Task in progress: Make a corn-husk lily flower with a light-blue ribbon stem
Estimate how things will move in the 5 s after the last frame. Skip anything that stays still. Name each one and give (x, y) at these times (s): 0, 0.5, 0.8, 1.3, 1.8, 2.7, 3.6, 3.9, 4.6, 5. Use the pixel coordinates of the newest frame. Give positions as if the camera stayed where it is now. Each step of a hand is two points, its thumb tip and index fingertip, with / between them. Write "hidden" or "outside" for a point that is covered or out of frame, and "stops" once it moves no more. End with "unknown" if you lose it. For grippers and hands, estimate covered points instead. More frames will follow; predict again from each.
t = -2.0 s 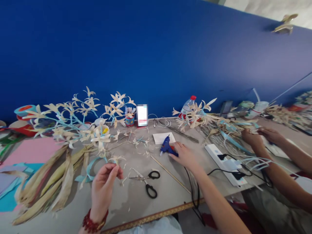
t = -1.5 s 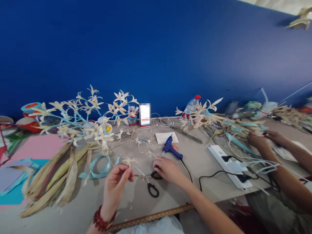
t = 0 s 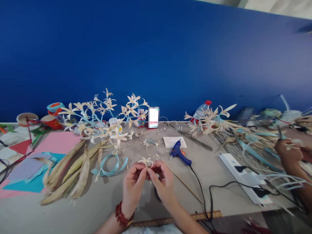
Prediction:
corn-husk lily flower: (146, 162) (148, 162) (150, 164) (151, 165) (151, 164) (151, 170) (152, 169) (153, 169) (152, 170) (146, 168)
left hand: (146, 168)/(146, 169) (148, 169)/(149, 171) (150, 170)/(151, 172) (150, 171)/(153, 173) (150, 171)/(152, 173) (146, 174)/(150, 174) (146, 174)/(150, 174) (147, 173)/(151, 174) (146, 174)/(150, 175) (144, 172)/(145, 173)
right hand: (150, 169)/(151, 169) (159, 169)/(155, 169) (157, 166)/(153, 166) (157, 166)/(153, 166) (157, 167)/(153, 166) (154, 175)/(154, 172) (155, 172)/(155, 172) stops

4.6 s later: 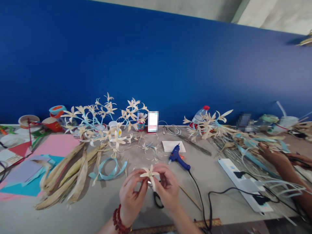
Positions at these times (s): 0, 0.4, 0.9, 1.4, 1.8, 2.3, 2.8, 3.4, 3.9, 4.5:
corn-husk lily flower: (150, 174) (144, 172) (137, 168) (130, 171) (131, 170) (133, 170) (135, 179) (121, 173) (111, 174) (133, 189)
black-handled scissors: (157, 196) (157, 196) (157, 196) (157, 196) (157, 196) (157, 196) (157, 196) (157, 196) (155, 192) (160, 187)
left hand: (144, 178)/(148, 179) (142, 176)/(143, 177) (139, 174)/(139, 174) (132, 177)/(130, 178) (133, 177)/(131, 178) (135, 176)/(134, 177) (134, 186)/(135, 189) (123, 179)/(126, 178) (111, 177)/(111, 178) (133, 193)/(132, 195)
right hand: (153, 176)/(153, 176) (153, 175)/(153, 174) (144, 177)/(143, 171) (168, 166)/(170, 174) (145, 176)/(144, 172) (145, 177)/(140, 174) (158, 178)/(154, 177) (168, 175)/(167, 180) (160, 200)/(157, 183) (165, 191)/(164, 190)

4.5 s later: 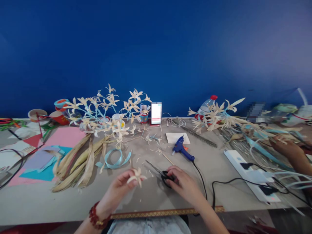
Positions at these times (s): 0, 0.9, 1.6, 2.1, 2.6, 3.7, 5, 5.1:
corn-husk lily flower: (137, 177) (122, 155) (123, 161) (128, 156) (140, 162) (132, 156) (139, 158) (139, 158)
black-handled scissors: (163, 175) (174, 180) (165, 164) stops
left hand: (137, 180)/(137, 182) (124, 161)/(124, 163) (125, 166)/(125, 166) (129, 162)/(129, 163) (139, 167)/(138, 166) (133, 162)/(134, 162) (141, 165)/(141, 168) (140, 165)/(140, 166)
right hand: (169, 179)/(168, 178) (179, 183)/(179, 182) (146, 181)/(151, 164) (139, 171)/(136, 165) (144, 168)/(145, 164) (166, 166)/(163, 168) (182, 152)/(183, 145) (182, 152)/(182, 146)

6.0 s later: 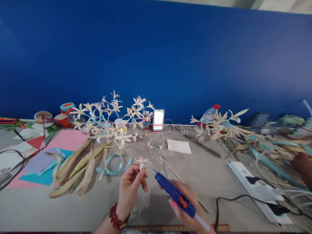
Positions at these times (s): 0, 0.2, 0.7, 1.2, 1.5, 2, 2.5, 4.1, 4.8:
corn-husk lily flower: (141, 162) (142, 164) (141, 164) (141, 165) (141, 165) (141, 164) (140, 165) (68, 169) (106, 176)
blue hot glue gun: (173, 193) (168, 197) (167, 194) (166, 197) (166, 198) (166, 198) (165, 199) (185, 160) (188, 162)
left hand: (143, 170)/(142, 173) (143, 172)/(143, 175) (143, 173)/(142, 175) (142, 174)/(141, 177) (142, 175)/(141, 178) (143, 174)/(142, 176) (143, 175)/(141, 177) (77, 177)/(73, 175) (108, 182)/(108, 184)
right hand: (172, 198)/(165, 188) (170, 199)/(163, 189) (167, 198)/(163, 193) (166, 199)/(165, 196) (166, 200)/(165, 198) (165, 199)/(165, 199) (166, 201)/(167, 201) (187, 163)/(186, 163) (133, 173)/(133, 173)

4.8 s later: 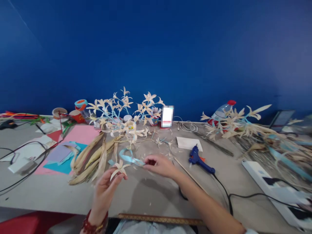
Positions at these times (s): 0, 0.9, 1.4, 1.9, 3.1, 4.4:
corn-husk lily flower: (120, 169) (153, 170) (152, 161) (155, 160) (160, 164) (159, 167)
light-blue ribbon: (130, 159) (155, 160) (167, 169) (164, 175) (164, 176) (138, 167)
left hand: (122, 175)/(122, 176) (151, 175)/(153, 181) (153, 168)/(152, 171) (155, 169)/(154, 170) (160, 174)/(159, 178) (159, 176)/(160, 179)
right hand: (144, 168)/(144, 168) (169, 168)/(169, 168) (168, 171)/(173, 170) (165, 173)/(166, 173) (163, 168)/(166, 173) (164, 173)/(164, 175)

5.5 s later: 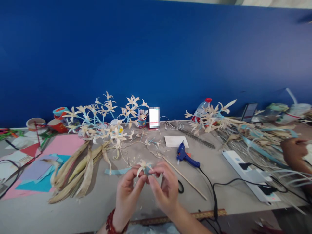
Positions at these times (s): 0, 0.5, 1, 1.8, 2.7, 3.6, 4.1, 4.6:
light-blue ribbon: (120, 172) (148, 171) (146, 169) (148, 170) (121, 171) (115, 171) stops
left hand: (145, 176)/(146, 179) (143, 174)/(143, 177) (142, 171)/(141, 173) (147, 172)/(146, 174) (149, 175)/(149, 173) (143, 171)/(141, 170) (139, 170)/(138, 170) (138, 171)/(138, 170)
right hand: (151, 175)/(150, 174) (161, 169)/(155, 170) (158, 164)/(158, 168) (152, 172)/(150, 167) (150, 173)/(152, 172) (145, 173)/(149, 169) (144, 171)/(146, 171) (144, 171)/(145, 171)

